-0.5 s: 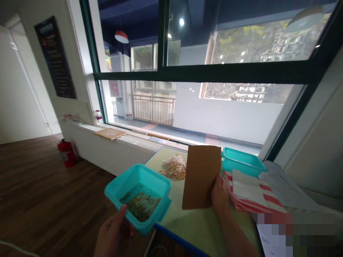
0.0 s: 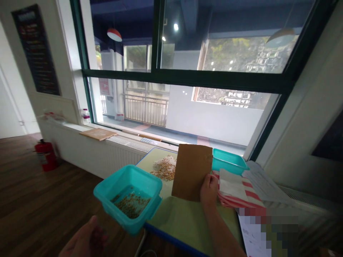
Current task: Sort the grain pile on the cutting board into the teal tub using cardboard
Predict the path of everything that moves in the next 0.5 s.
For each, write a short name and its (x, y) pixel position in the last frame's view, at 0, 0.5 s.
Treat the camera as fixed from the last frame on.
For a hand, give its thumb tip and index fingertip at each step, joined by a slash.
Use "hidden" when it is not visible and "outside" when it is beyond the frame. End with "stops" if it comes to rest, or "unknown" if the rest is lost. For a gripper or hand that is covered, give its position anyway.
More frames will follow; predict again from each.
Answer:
brown cardboard piece: (192, 172) (203, 168)
right hand: (209, 174)/(207, 177) (211, 178)/(212, 172)

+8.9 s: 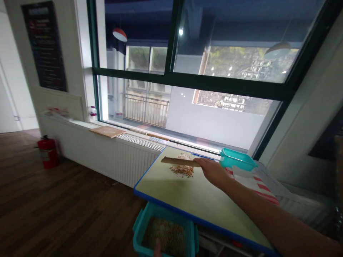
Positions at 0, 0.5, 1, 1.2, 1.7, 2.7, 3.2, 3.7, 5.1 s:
teal plastic tub: (166, 233) (164, 233) (163, 234) (162, 235) (166, 237) (172, 239) (182, 240) (183, 240) hidden
brown cardboard piece: (181, 162) (171, 160) (172, 160) (172, 161) (174, 167) (179, 195) (185, 213) (186, 196) hidden
pile of mixed grains: (183, 168) (180, 169) (183, 170) (183, 170) (181, 172) (186, 170) (190, 170) (190, 172) (190, 179)
right hand: (203, 165)/(193, 160) (189, 162)/(180, 156) (187, 160)/(179, 156) (187, 161)/(180, 156) (192, 166)/(183, 162) (205, 190)/(195, 190) (212, 195)/(203, 198) (216, 187)/(206, 185) unknown

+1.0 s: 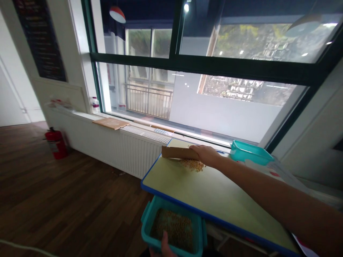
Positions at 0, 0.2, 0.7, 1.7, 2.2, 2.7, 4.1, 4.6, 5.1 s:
teal plastic tub: (174, 229) (172, 229) (178, 232) (185, 236) (195, 238) (196, 237) hidden (193, 240) (194, 237)
brown cardboard piece: (181, 153) (181, 154) (184, 161) (191, 193) (201, 213) (201, 194) hidden hidden (232, 220)
pile of mixed grains: (193, 164) (193, 164) (191, 166) (197, 164) (202, 164) (201, 166) (201, 173) stops
left hand: (166, 229)/(155, 229) (162, 227)/(152, 230) (167, 237)/(162, 234) (175, 236)/(158, 240) (184, 235)/(166, 238) (186, 235)/(170, 236) unknown
right hand: (197, 154)/(189, 149) (198, 155)/(189, 149) (204, 160)/(193, 155) (222, 187)/(210, 188) (232, 194)/(221, 197) (237, 185)/(224, 183) unknown

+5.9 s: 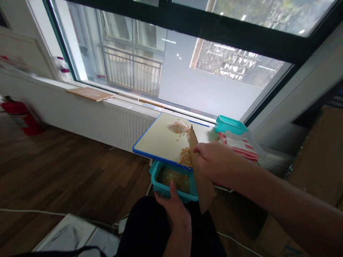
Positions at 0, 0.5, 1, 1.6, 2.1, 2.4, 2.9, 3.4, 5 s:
teal plastic tub: (175, 181) (171, 180) (173, 179) (183, 183) (183, 183) (182, 183) (182, 182) (181, 181) (178, 181)
brown cardboard piece: (200, 170) (216, 141) (188, 136) (215, 147) (227, 142) (240, 142) (239, 150) (223, 146) (203, 149)
left hand: (170, 181)/(157, 187) (169, 180)/(154, 186) (169, 178)/(155, 184) (177, 182)/(164, 187) (180, 183)/(170, 183) (177, 183)/(167, 184) stops
right hand: (202, 163)/(195, 160) (238, 148)/(228, 132) (213, 145)/(202, 136) (237, 156)/(229, 147) (245, 158)/(239, 153) (258, 162)/(253, 147) (253, 156)/(251, 150) (233, 164)/(229, 158) (211, 171)/(206, 159)

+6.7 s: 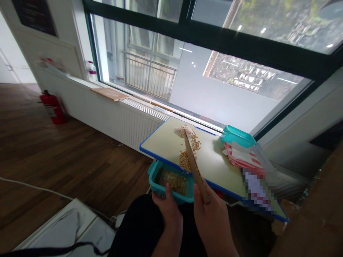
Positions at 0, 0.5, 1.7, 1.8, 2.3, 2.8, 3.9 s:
teal plastic tub: (171, 182) (167, 180) (157, 174) (158, 174) (163, 177) (167, 177) (161, 178)
brown cardboard piece: (194, 163) (190, 168) (165, 138) (165, 141) (173, 152) (188, 145) (184, 140)
left hand: (166, 184)/(155, 187) (160, 183)/(150, 186) (148, 177)/(140, 180) (150, 177)/(141, 180) (156, 178)/(145, 181) (161, 177)/(153, 178) (153, 177)/(142, 181)
right hand: (196, 187)/(195, 175) (193, 192)/(192, 177) (182, 140)/(178, 136) (183, 141)/(178, 137) (192, 145)/(189, 142) (206, 141)/(204, 137) (195, 153)/(191, 147)

